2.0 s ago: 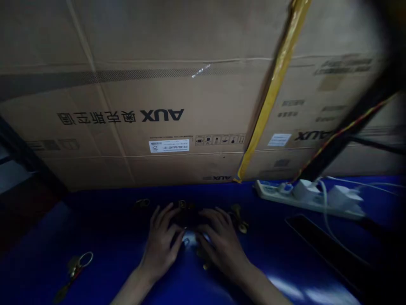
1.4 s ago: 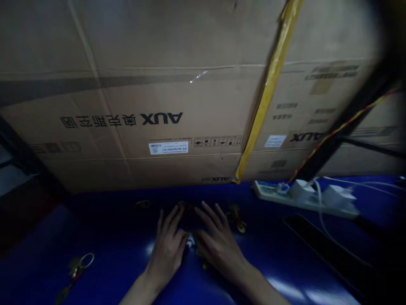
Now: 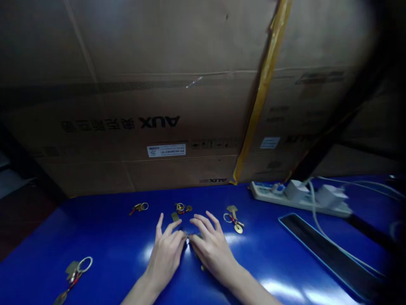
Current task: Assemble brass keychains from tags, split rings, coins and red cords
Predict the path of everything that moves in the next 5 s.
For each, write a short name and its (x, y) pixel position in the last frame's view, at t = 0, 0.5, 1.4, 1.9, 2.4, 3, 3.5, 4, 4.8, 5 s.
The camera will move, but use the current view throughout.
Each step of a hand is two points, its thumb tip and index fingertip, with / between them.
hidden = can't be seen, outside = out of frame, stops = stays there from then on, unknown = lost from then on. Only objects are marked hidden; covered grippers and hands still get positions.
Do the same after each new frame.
brass keychain with tag and long bar: (190, 240) (192, 244) (201, 267) (199, 255) (195, 248) stops
left hand: (184, 237)/(191, 240) (183, 237)/(189, 238) (179, 232)/(184, 231) (175, 229)/(178, 233) (184, 237)/(187, 240) (186, 239)/(186, 238) (183, 238)/(186, 237) (183, 237)/(185, 238) (183, 238)/(185, 242) (184, 238)/(186, 242)

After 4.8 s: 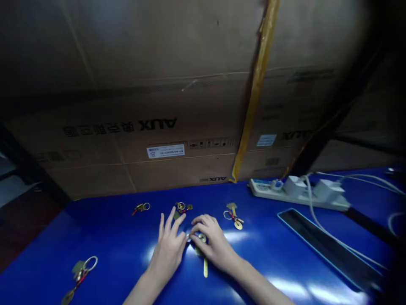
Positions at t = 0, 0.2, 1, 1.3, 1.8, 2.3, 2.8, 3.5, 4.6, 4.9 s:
brass keychain with tag and long bar: (195, 242) (195, 243) (194, 242) (194, 241) (194, 241) (192, 241) (194, 239) (192, 237) (189, 237) (195, 242)
left hand: (184, 235)/(187, 240) (185, 236)/(187, 240) (174, 225)/(178, 228) (176, 226)/(179, 229) (176, 226)/(180, 229) (187, 234)/(189, 236) (188, 236)/(192, 236) (186, 233)/(187, 236) (182, 229)/(183, 232) (190, 239)/(193, 238)
right hand: (193, 236)/(192, 236) (194, 237)/(193, 236) (204, 241)/(205, 244) (204, 240)/(198, 239) (205, 239)/(202, 242) (199, 233)/(192, 233) (199, 232)/(191, 231) (202, 237)/(194, 233) (208, 255)/(205, 257) (200, 235)/(198, 235)

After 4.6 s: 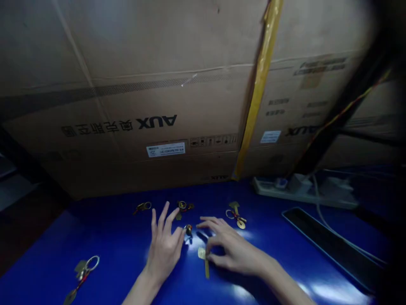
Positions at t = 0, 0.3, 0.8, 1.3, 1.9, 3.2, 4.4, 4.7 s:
brass keychain with tag and long bar: (191, 236) (197, 242) (196, 240) (193, 238) (195, 241) (199, 241) (117, 266) (98, 272)
brass keychain with red cord: (143, 208) (143, 208) (143, 208) (143, 208) (143, 208) (143, 208) (147, 206) (162, 217)
left hand: (183, 229)/(184, 232) (192, 239)/(194, 238) (190, 236)/(190, 237) (187, 233)/(187, 236) (191, 238)/(192, 238) (193, 234)/(193, 245) (149, 213)/(148, 200) (161, 240)/(164, 220)
right hand: (210, 255)/(207, 257) (202, 234)/(199, 234) (207, 235)/(199, 232) (211, 254)/(207, 256) (202, 237)/(201, 239) (200, 243)/(198, 256) (193, 271)/(189, 274) (194, 274)/(191, 274)

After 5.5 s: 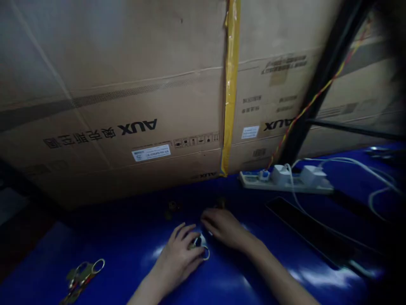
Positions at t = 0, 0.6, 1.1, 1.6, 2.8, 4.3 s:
brass keychain with red cord: (201, 248) (204, 244) (190, 243) (183, 239) (188, 241) (184, 240)
left hand: (203, 256)/(208, 251) (206, 250)/(207, 251) (188, 235)/(190, 235) (170, 221)/(173, 222) (179, 227)/(184, 227) (168, 218)/(172, 218)
right hand: (204, 219)/(204, 224) (207, 219)/(201, 222) (191, 229)/(190, 234) (181, 254)/(180, 253) (190, 227)/(189, 221) (183, 211)/(181, 213)

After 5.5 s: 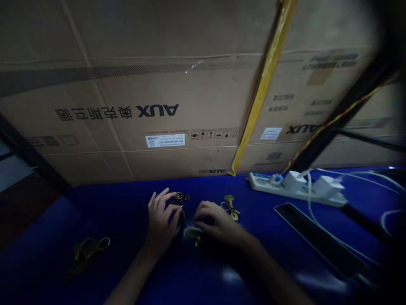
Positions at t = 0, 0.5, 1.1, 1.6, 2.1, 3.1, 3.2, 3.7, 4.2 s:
brass keychain with red cord: (193, 233) (194, 232) (193, 225) (193, 223) (192, 222) (192, 219) (192, 218) (190, 224) (179, 232)
left hand: (178, 208)/(182, 210) (181, 210)/(184, 211) (183, 213)/(188, 212) (184, 213)/(189, 213) (183, 213)/(188, 213) (186, 215)/(191, 215) (186, 216)/(192, 215) (192, 220)/(191, 225) (174, 212)/(179, 221)
right hand: (195, 223)/(192, 220) (192, 226)/(190, 225) (195, 212)/(193, 213) (195, 212)/(195, 213) (199, 218)/(196, 216) (196, 215)/(196, 217) (196, 215)/(195, 215) (193, 223)/(195, 230) (179, 236)/(175, 255)

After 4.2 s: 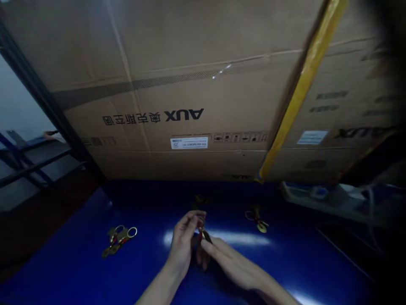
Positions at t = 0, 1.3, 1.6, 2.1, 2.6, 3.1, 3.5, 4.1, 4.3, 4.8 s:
brass keychain with red cord: (203, 234) (126, 227) stops
brass keychain with tag and coin: (200, 202) hidden (216, 253) (215, 254) (213, 250) (211, 248) (211, 250) (208, 249) (200, 245) (204, 247)
left hand: (196, 214)/(201, 224) (214, 229)/(216, 210) (216, 278)/(226, 249) (215, 253)/(217, 253) (211, 238)/(210, 239) (205, 222)/(204, 231) (207, 220)/(207, 223) (193, 209)/(194, 211) (190, 213)/(194, 213) (190, 214)/(193, 214)
right hand: (202, 238)/(197, 257) (232, 210)/(229, 215) (227, 220)/(226, 224) (225, 223)/(222, 225) (215, 234)/(212, 235) (212, 229)/(207, 219) (212, 224)/(214, 229) (211, 241)/(208, 239) (204, 264)/(202, 261) (210, 241)/(209, 245)

